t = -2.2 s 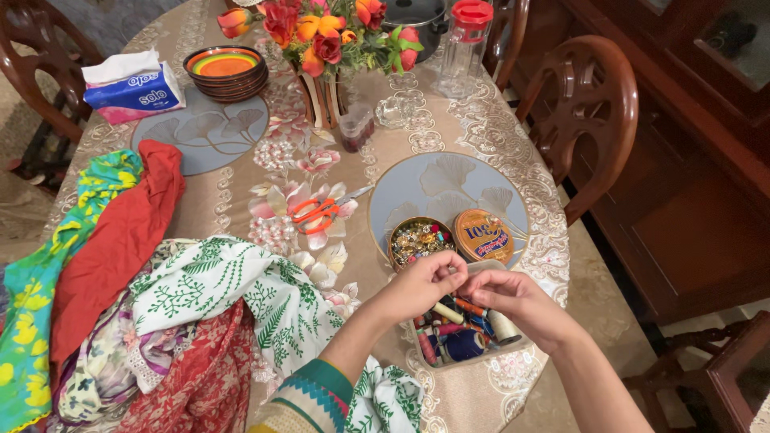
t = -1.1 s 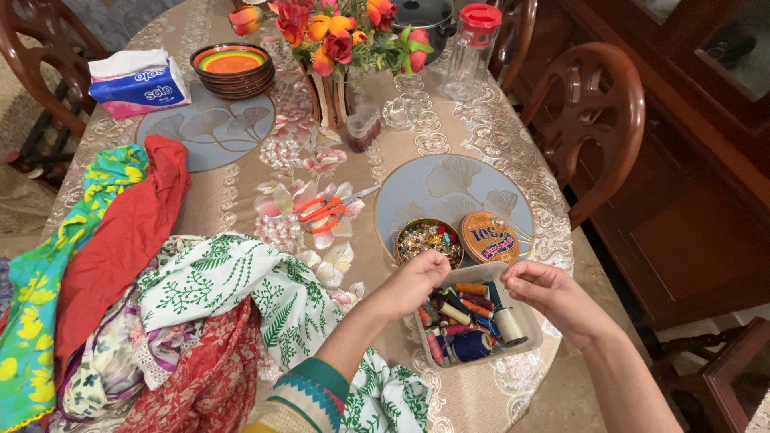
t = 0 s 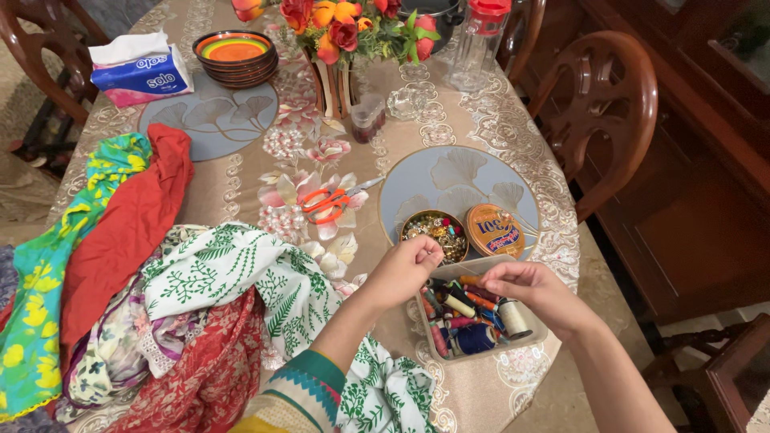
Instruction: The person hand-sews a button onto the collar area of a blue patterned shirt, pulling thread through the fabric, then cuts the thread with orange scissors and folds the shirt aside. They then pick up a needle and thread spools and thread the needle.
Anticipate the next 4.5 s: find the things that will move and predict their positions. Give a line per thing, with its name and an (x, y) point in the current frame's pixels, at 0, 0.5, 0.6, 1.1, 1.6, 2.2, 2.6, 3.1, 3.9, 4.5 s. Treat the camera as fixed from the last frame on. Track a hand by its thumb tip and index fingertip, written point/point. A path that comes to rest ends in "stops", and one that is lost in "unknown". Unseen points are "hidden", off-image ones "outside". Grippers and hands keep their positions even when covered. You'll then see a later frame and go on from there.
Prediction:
small sewing needle: (482, 283) (484, 281) (481, 284) (485, 280) (486, 276) (474, 284) (468, 278) (468, 282) stops
thin sewing thread: (458, 267) (466, 275) (468, 277) (478, 280) (475, 274) (468, 282) stops
left hand: (439, 257)/(439, 261) (438, 273)/(435, 252) (448, 264)/(455, 240) (472, 280)/(473, 282) (463, 275)/(466, 277) (459, 281)/(463, 278) (462, 274)/(461, 271) (463, 282)/(456, 275) stops
right hand: (490, 285)/(486, 287) (491, 286)/(486, 288) (489, 288)/(484, 290) (494, 283)/(488, 284) (493, 282)/(487, 284) (486, 287)/(481, 290) (476, 283)/(469, 280) (473, 291)/(467, 284) stops

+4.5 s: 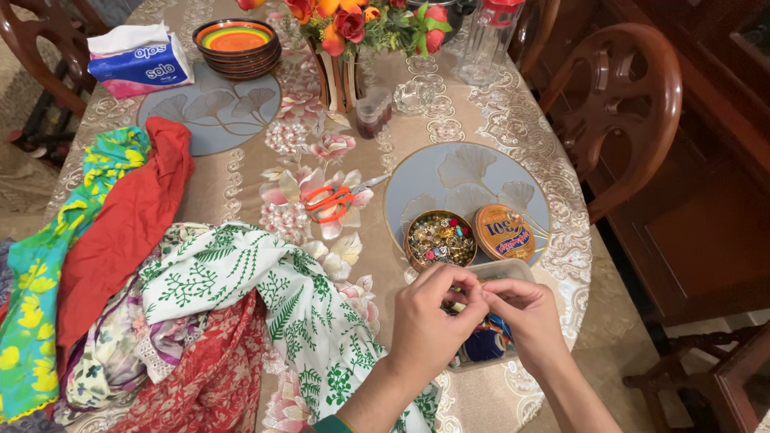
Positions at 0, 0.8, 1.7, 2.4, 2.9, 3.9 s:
small sewing needle: (481, 290) (483, 291) (497, 295) stops
thin sewing thread: (478, 287) (479, 288) (493, 294) stops
left hand: (479, 289)/(470, 285) (480, 291)/(470, 291) (495, 298)/(486, 294) (496, 303)/(485, 301) stops

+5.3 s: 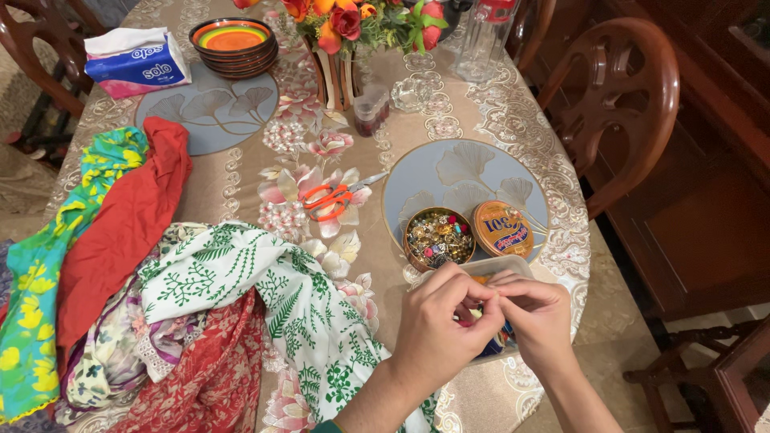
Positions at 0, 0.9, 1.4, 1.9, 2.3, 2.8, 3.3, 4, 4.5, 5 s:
left hand: (495, 300)/(486, 299) (497, 302)/(489, 297) (496, 300)/(492, 296) (493, 297)/(489, 292) (499, 301)/(494, 293) (496, 301)/(495, 292) (482, 297)/(484, 290) (484, 295)/(485, 284) (485, 287)/(479, 278) (505, 294)/(497, 285)
right hand: (493, 299)/(492, 293) (495, 299)/(494, 294) (493, 302)/(493, 294) (492, 300)/(492, 294) (493, 303)/(494, 294) (496, 300)/(498, 294) (498, 301)/(497, 295) (504, 288)/(501, 284) (498, 290)/(497, 284) (499, 298)/(497, 292)

